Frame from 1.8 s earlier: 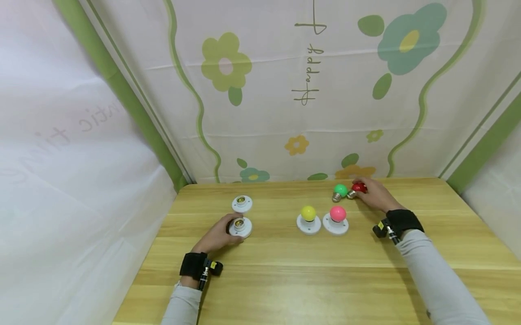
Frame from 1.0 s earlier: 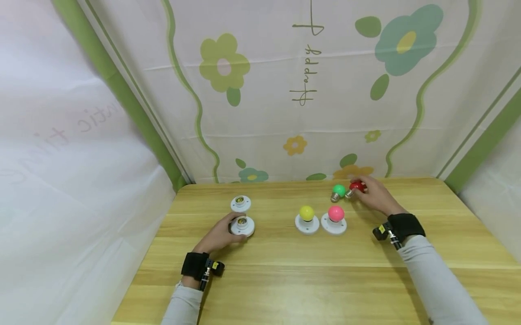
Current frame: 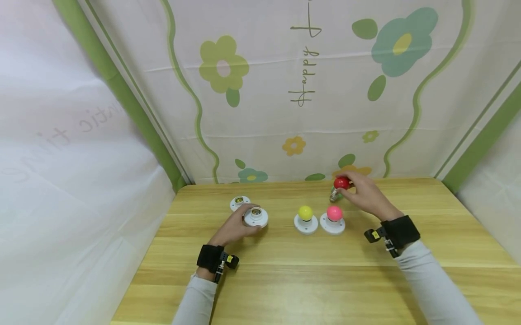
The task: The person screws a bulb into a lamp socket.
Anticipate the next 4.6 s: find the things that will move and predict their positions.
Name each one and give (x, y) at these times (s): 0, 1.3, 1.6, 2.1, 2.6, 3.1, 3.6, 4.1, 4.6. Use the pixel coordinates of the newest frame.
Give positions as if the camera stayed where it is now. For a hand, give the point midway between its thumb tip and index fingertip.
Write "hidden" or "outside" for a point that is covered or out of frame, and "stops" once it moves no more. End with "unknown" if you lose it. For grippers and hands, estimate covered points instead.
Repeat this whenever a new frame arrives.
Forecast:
red light bulb: (341, 183) (321, 190) (316, 191) (307, 193) (302, 197) stops
white lamp socket: (256, 217) (274, 211) (279, 210) (289, 209) (294, 213) (296, 214) stops
left hand: (261, 220) (280, 214) (285, 213) (295, 212) (305, 213) stops
right hand: (339, 184) (317, 193) (312, 194) (304, 196) (300, 199) (300, 202) (299, 202) (300, 201) (304, 200)

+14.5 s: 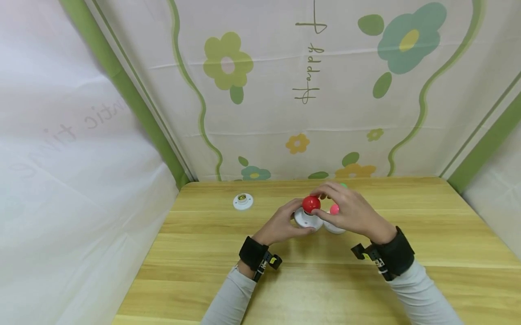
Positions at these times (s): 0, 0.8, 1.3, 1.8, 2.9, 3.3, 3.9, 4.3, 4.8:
red light bulb: (311, 205) (311, 206) (311, 205) (311, 205) (309, 203) (306, 206) (302, 205) (287, 202) (282, 207)
white lamp socket: (307, 218) (308, 218) (307, 218) (307, 217) (306, 217) (304, 218) (302, 220) (288, 215) (284, 218)
left hand: (317, 219) (316, 218) (316, 218) (317, 219) (314, 217) (307, 207) (303, 208) (289, 204) (283, 208)

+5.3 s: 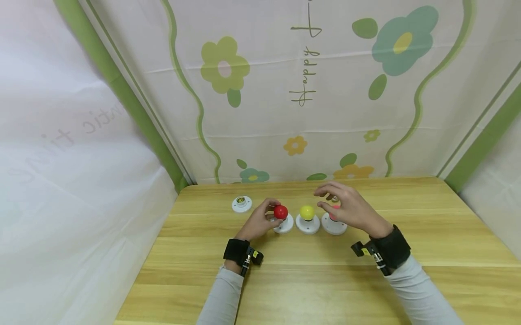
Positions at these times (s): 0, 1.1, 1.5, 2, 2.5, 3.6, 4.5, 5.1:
white lamp socket: (242, 203) (242, 203) (242, 203) (245, 201) (244, 201) (247, 199) (257, 196) (263, 196)
left hand: (282, 215) (273, 202) (259, 197) (248, 196) (250, 202) (250, 201) (260, 199) (269, 196)
right hand: (318, 202) (339, 188) (345, 183) (344, 183) (341, 185) (343, 185) (340, 183) (331, 181)

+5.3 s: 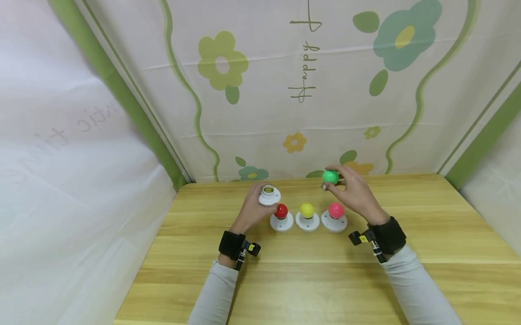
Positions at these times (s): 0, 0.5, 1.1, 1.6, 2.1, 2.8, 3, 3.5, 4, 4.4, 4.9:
green light bulb: (330, 178) (323, 179) (312, 185) (306, 193) (305, 195) (305, 196) stops
white lamp socket: (269, 196) (288, 200) (302, 206) (300, 210) (300, 211) (300, 211) stops
left hand: (275, 196) (294, 200) (311, 206) (311, 207) (312, 208) (313, 210) stops
right hand: (328, 178) (321, 181) (311, 187) (305, 194) (302, 197) (301, 196) (303, 198) (302, 199) stops

